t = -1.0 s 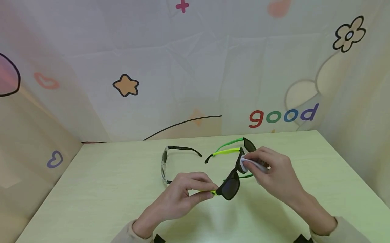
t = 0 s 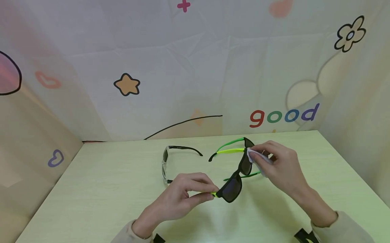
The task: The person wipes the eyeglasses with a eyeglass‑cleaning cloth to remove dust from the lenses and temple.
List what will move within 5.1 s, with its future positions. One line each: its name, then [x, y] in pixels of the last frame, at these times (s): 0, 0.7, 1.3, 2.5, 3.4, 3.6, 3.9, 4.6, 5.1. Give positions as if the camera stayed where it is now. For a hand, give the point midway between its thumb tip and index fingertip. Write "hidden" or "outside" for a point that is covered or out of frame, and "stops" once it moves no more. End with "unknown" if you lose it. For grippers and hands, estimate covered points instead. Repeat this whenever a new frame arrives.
white cleaning cloth: [256, 157] [257, 157] [240, 171] [242, 179] [238, 183] [237, 182] [236, 182] [234, 182] [234, 176]
left hand: [216, 191] [216, 191] [217, 191] [211, 177] [210, 174] [210, 174] [209, 175] [208, 174] [210, 176]
right hand: [248, 152] [250, 152] [239, 169] [239, 177] [236, 180] [236, 178] [237, 175] [232, 171] [229, 170]

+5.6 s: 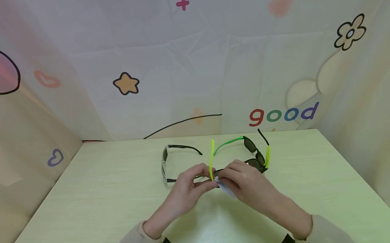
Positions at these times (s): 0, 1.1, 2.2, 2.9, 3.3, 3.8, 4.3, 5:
black sunglasses with neon yellow temples: [239, 170] [241, 173] [242, 172] [241, 174] [242, 173] [241, 173] [236, 172] [230, 172]
white cleaning cloth: [225, 187] [224, 190] [225, 190] [224, 181] [224, 187] [222, 180] [227, 174] [236, 172]
right hand: [219, 176] [217, 180] [218, 180] [226, 176] [219, 178] [222, 174] [228, 168] [235, 166]

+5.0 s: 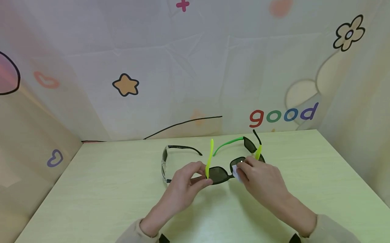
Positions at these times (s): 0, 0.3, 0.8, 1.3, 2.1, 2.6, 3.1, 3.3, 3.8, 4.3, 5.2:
black sunglasses with neon yellow temples: [231, 173] [231, 174] [230, 175] [231, 176] [231, 176] [230, 177] [225, 176] [222, 175] [219, 178] [217, 179] [212, 186]
left hand: [210, 178] [212, 178] [210, 178] [211, 179] [211, 180] [209, 178] [205, 173] [202, 171] [198, 171] [196, 170] [193, 168]
right hand: [236, 167] [235, 167] [239, 166] [235, 168] [238, 167] [234, 170] [237, 172] [238, 170] [241, 165] [241, 168] [240, 179]

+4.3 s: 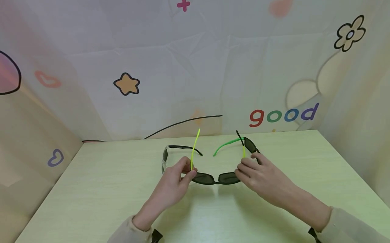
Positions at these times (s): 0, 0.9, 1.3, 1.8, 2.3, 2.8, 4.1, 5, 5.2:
black sunglasses with neon yellow temples: [217, 179] [212, 186] [209, 186] [210, 173] [206, 174] [204, 171] [204, 174] [199, 172] [196, 172]
white cleaning cloth: hidden hidden hidden hidden [223, 193] [222, 192] [218, 200] [235, 195] [240, 195]
left hand: [196, 169] [193, 168] [195, 163] [198, 157] [205, 160] [202, 158] [204, 162] [200, 160] [198, 160]
right hand: [241, 167] [241, 178] [236, 184] [232, 184] [228, 185] [223, 185] [222, 193] [233, 188] [237, 186]

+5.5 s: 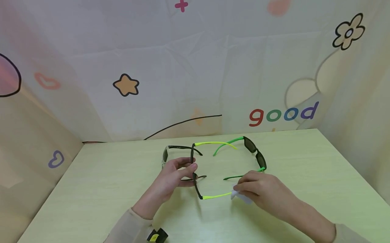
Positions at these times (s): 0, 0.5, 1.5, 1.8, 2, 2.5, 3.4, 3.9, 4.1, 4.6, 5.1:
black sunglasses with neon yellow temples: [196, 173] [198, 174] [204, 177] [205, 177] [203, 177] [197, 176] [201, 174] [204, 175] [203, 174] [197, 174] [196, 174]
white cleaning cloth: [240, 196] [235, 200] [223, 205] [224, 205] [231, 205] [246, 198] [233, 200] [223, 202] [228, 201] [240, 196] [241, 193]
left hand: [198, 161] [200, 162] [207, 163] [207, 164] [206, 163] [200, 162] [202, 160] [205, 162] [204, 161] [200, 161] [198, 161]
right hand: [236, 187] [230, 192] [222, 198] [225, 199] [229, 197] [241, 189] [229, 192] [223, 194] [226, 193] [236, 186] [238, 184]

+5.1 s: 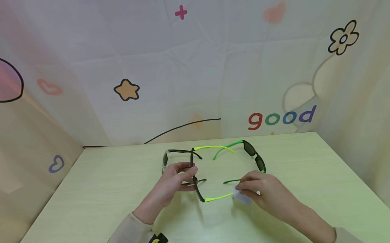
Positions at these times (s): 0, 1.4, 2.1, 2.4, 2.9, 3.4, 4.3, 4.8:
black sunglasses with neon yellow temples: [196, 177] [205, 182] [197, 182] [191, 180] [197, 186] [203, 191] [211, 197] [213, 200]
white cleaning cloth: [241, 196] [224, 209] [239, 206] [250, 191] [252, 172] [245, 174] [235, 175] [232, 177]
left hand: [198, 164] [206, 168] [200, 168] [196, 167] [201, 172] [206, 176] [215, 181] [217, 184]
right hand: [238, 187] [223, 200] [235, 196] [246, 181] [248, 162] [242, 164] [232, 166] [229, 168]

